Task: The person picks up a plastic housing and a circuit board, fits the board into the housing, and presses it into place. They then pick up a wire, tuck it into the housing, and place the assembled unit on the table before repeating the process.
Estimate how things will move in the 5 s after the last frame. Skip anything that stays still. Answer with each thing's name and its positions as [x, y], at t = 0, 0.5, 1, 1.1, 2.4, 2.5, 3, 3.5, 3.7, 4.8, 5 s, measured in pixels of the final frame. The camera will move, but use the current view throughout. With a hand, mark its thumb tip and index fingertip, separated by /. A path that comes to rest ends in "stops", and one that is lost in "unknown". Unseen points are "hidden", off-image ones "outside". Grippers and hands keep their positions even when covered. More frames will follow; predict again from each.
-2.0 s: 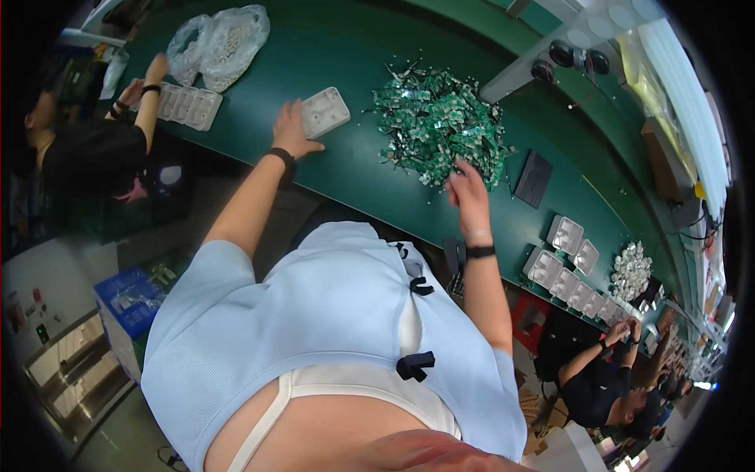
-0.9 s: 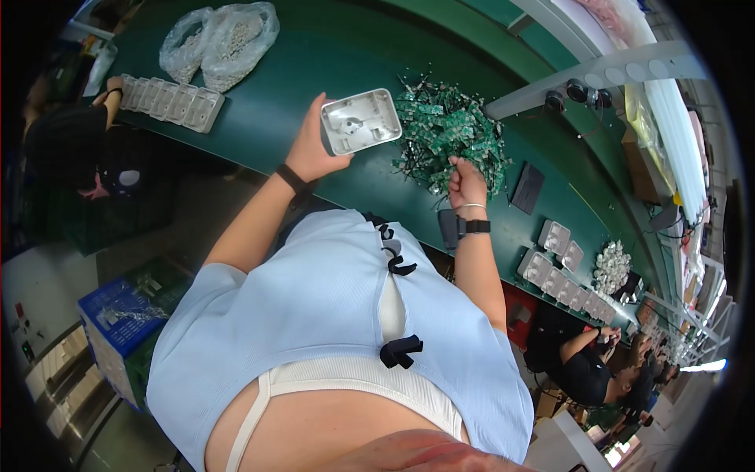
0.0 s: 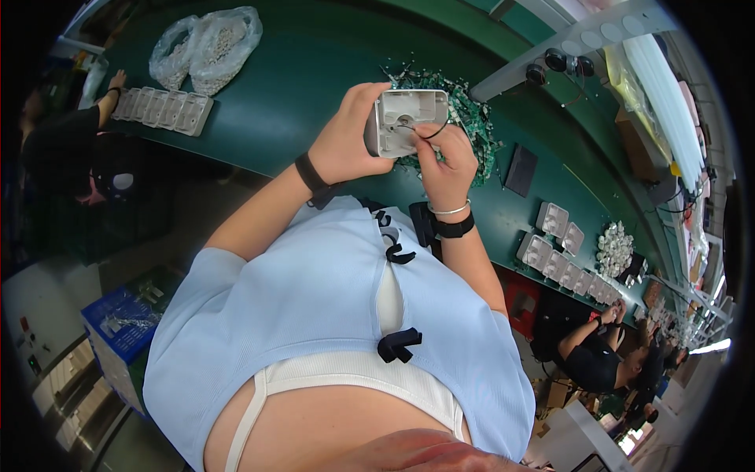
white plastic housing: [409, 122] [403, 127] [418, 138] [415, 135] [491, 140] [507, 156] [543, 228] [530, 249] [526, 246] [529, 240] [529, 240]
white plastic housing: [196, 114] [196, 114] [196, 114] [196, 114] [196, 114] [196, 114] [196, 114] [196, 114] [196, 114] [343, 115] [344, 126]
green circuit board with wire: [452, 116] [428, 116] [422, 123] [429, 126] [410, 168] [416, 176] [451, 215] [480, 243] hidden hidden hidden
green circuit board with wire: hidden hidden hidden hidden hidden hidden hidden hidden hidden [467, 160] [482, 157]
left hand: [387, 156]/[388, 87] [384, 159]/[385, 92] [379, 167]/[388, 103] [379, 165]/[384, 100] [394, 165]/[398, 96] [403, 171]/[409, 103] [435, 205]/[457, 151] [451, 225]/[463, 190] [425, 196]/[429, 166] [357, 146]/[352, 140] [356, 159]/[352, 153]
right hand: [418, 138]/[420, 131] [401, 143]/[404, 137] [431, 134]/[437, 123] [431, 141]/[436, 129] [409, 180]/[419, 179] [416, 185]/[427, 183] [452, 216]/[458, 211] [480, 242]/[483, 242] [488, 245]/[491, 247] [460, 159]/[468, 160] [470, 156]/[481, 155]

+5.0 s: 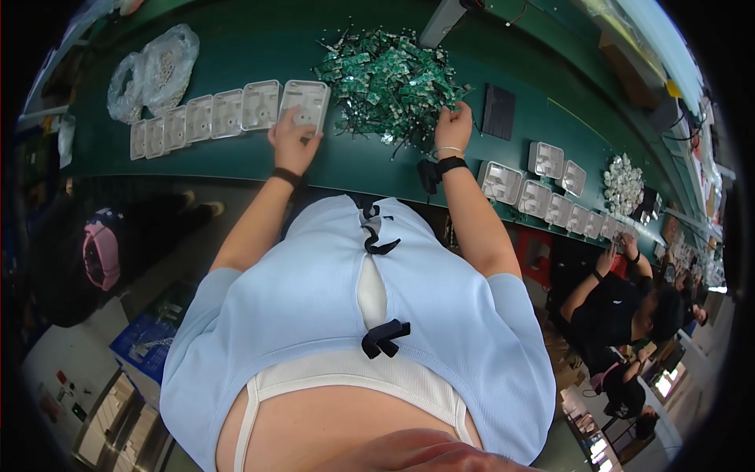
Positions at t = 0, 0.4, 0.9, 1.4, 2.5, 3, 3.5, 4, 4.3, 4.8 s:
white plastic housing: [303, 107] [340, 162] [346, 164] [391, 134] [427, 134] [422, 146] [418, 135] [421, 126] [429, 142] [441, 179]
green circuit board with wire: [453, 106] [461, 87] [467, 113] [470, 121] [424, 114] [435, 128] [415, 166] [402, 165] [401, 170] [421, 201]
left hand: [317, 138]/[312, 133] [330, 198]/[329, 192] [335, 190]/[323, 152] [373, 167]/[361, 108] [402, 168]/[394, 94] [396, 174]/[400, 101] [393, 164]/[385, 94] [382, 155]/[386, 88] [382, 165]/[396, 103] [345, 154]/[350, 118]
right hand: [440, 108]/[453, 105] [465, 93]/[459, 89] [485, 118]/[481, 113] [443, 138]/[442, 131] [436, 139]/[439, 132] [449, 143]/[446, 132] [419, 180]/[412, 165] [407, 170]/[411, 165] [404, 171]/[406, 164] [428, 205]/[424, 199]

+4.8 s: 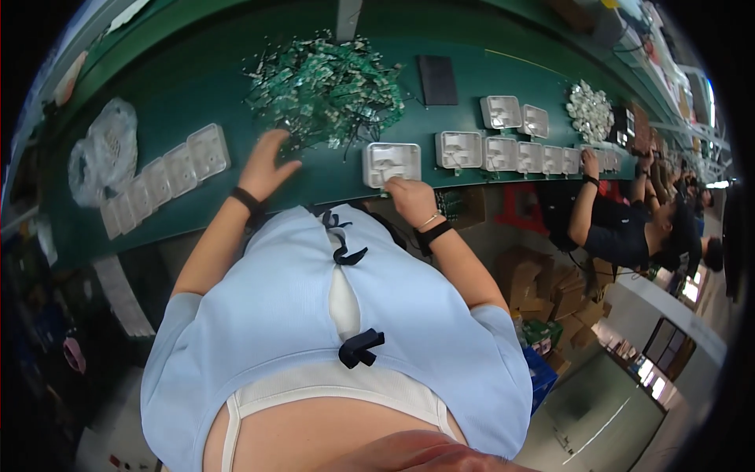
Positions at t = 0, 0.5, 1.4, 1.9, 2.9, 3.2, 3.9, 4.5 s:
white plastic housing: [392, 165] [418, 153] stops
white plastic housing: [209, 151] [211, 146] [245, 168] [249, 168] [286, 121] [288, 122] [288, 121] [295, 121]
green circuit board with wire: hidden hidden [341, 90] [357, 90] [326, 91] [310, 99] [297, 102] [297, 99]
left hand: [297, 171]/[291, 135] [245, 160]/[229, 151] [257, 196]/[258, 191] [256, 196]/[221, 166] [286, 161]/[245, 105] [287, 163]/[247, 108] [287, 161]/[245, 109] [291, 164]/[252, 106]
right hand: [393, 194]/[386, 189] [422, 179]/[416, 171] [337, 91]/[338, 89] [362, 95]/[359, 92] [303, 131]/[297, 123] [294, 139]/[288, 133] [288, 137]/[286, 129] [296, 140]/[293, 133]

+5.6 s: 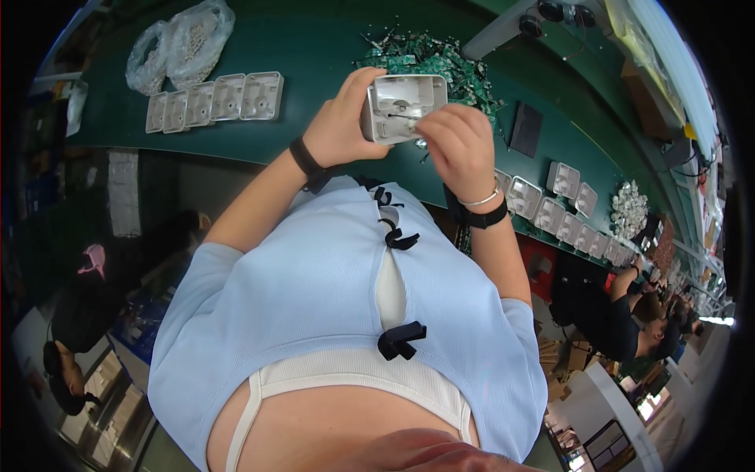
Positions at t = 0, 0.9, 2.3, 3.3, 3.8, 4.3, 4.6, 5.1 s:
white plastic housing: [406, 109] [426, 137] [430, 169] stops
white plastic housing: [262, 96] [262, 96] [288, 101] [339, 104] [377, 97] [380, 108] [381, 114] [372, 111]
green circuit board with wire: [422, 133] [400, 170] [429, 200] hidden hidden hidden hidden hidden
green circuit board with wire: hidden hidden [473, 142] [430, 78] [429, 72] [413, 80] [432, 101] [423, 117]
left hand: [383, 141]/[384, 73] [393, 167]/[404, 106] [290, 129]/[284, 124] [330, 136]/[302, 80] [367, 134]/[355, 58] [376, 145]/[368, 76] [368, 149]/[366, 78] [361, 146]/[361, 79]
right hand: [430, 132]/[427, 121] [413, 172]/[412, 160] [469, 146]/[475, 137] [418, 106]/[416, 98] [396, 109]/[398, 103] [400, 122]/[397, 114] [440, 115]/[434, 95] [439, 129]/[424, 110]

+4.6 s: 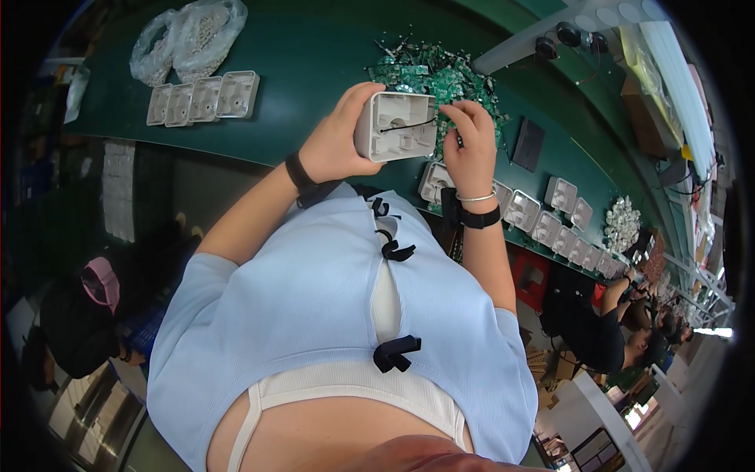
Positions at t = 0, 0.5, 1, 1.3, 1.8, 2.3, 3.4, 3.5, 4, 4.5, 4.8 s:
white plastic housing: [398, 126] [388, 123] [395, 121] [393, 115] [369, 122] [393, 166] stops
white plastic housing: [237, 94] [237, 94] [237, 94] [237, 94] [237, 94] [241, 88] [311, 127] [311, 127] [308, 121] [328, 92] [331, 93]
green circuit board with wire: [445, 114] [436, 131] [398, 163] [390, 160] [369, 167] [385, 197] hidden hidden hidden hidden hidden
green circuit board with wire: hidden hidden hidden hidden hidden hidden [443, 98] [444, 93] [445, 78] stops
left hand: [379, 158]/[382, 88] [373, 155]/[377, 88] [380, 157]/[385, 90] [378, 156]/[378, 90] [360, 164]/[369, 105] [272, 115]/[255, 92] [303, 158]/[310, 142] [302, 156]/[307, 130] [297, 152]/[290, 106] [317, 133]/[306, 74] [322, 132]/[309, 72]
right hand: [451, 129]/[448, 110] [450, 143]/[438, 125] [404, 168]/[400, 154] [399, 168]/[399, 158] [371, 165]/[373, 156] [386, 198]/[386, 194] [440, 106]/[436, 104] [446, 102]/[443, 97] [458, 89]/[456, 84] [446, 75]/[442, 71] [452, 80]/[451, 76]

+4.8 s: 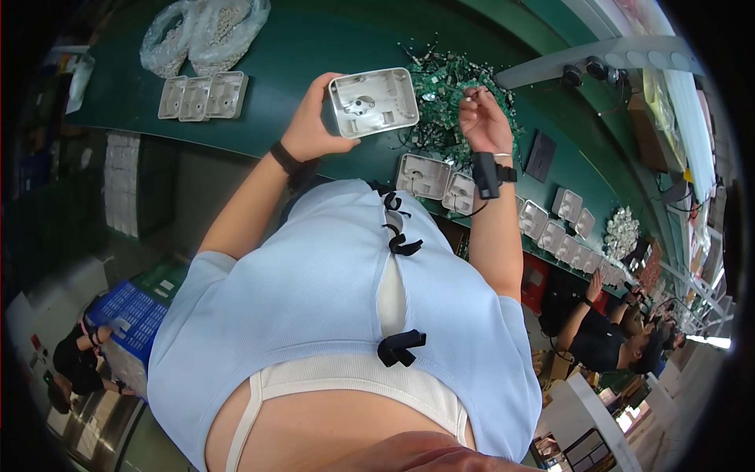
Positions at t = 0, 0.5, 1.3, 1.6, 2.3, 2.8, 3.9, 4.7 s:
white plastic housing: [374, 103] [423, 112] [433, 129] [404, 135] [376, 117] [341, 109] [366, 159] [361, 160]
white plastic housing: [226, 94] [226, 94] [226, 94] [226, 94] [226, 94] [226, 94] [244, 97] [295, 121]
green circuit board with wire: [474, 91] [471, 110] [454, 108] [433, 110] [384, 159] [360, 151] [365, 185] hidden
left hand: [352, 138]/[342, 76] [390, 144]/[384, 71] [396, 156]/[393, 82] [375, 163]/[377, 83] [367, 155]/[356, 82] [347, 149]/[340, 89] [255, 121]/[250, 117] [296, 147]/[293, 115]
right hand: [481, 96]/[480, 92] [421, 126]/[422, 120] [433, 136]/[434, 129] [443, 127]/[455, 116] [394, 167]/[393, 157] [361, 147]/[362, 137] [371, 181]/[372, 175] [460, 96]/[457, 93]

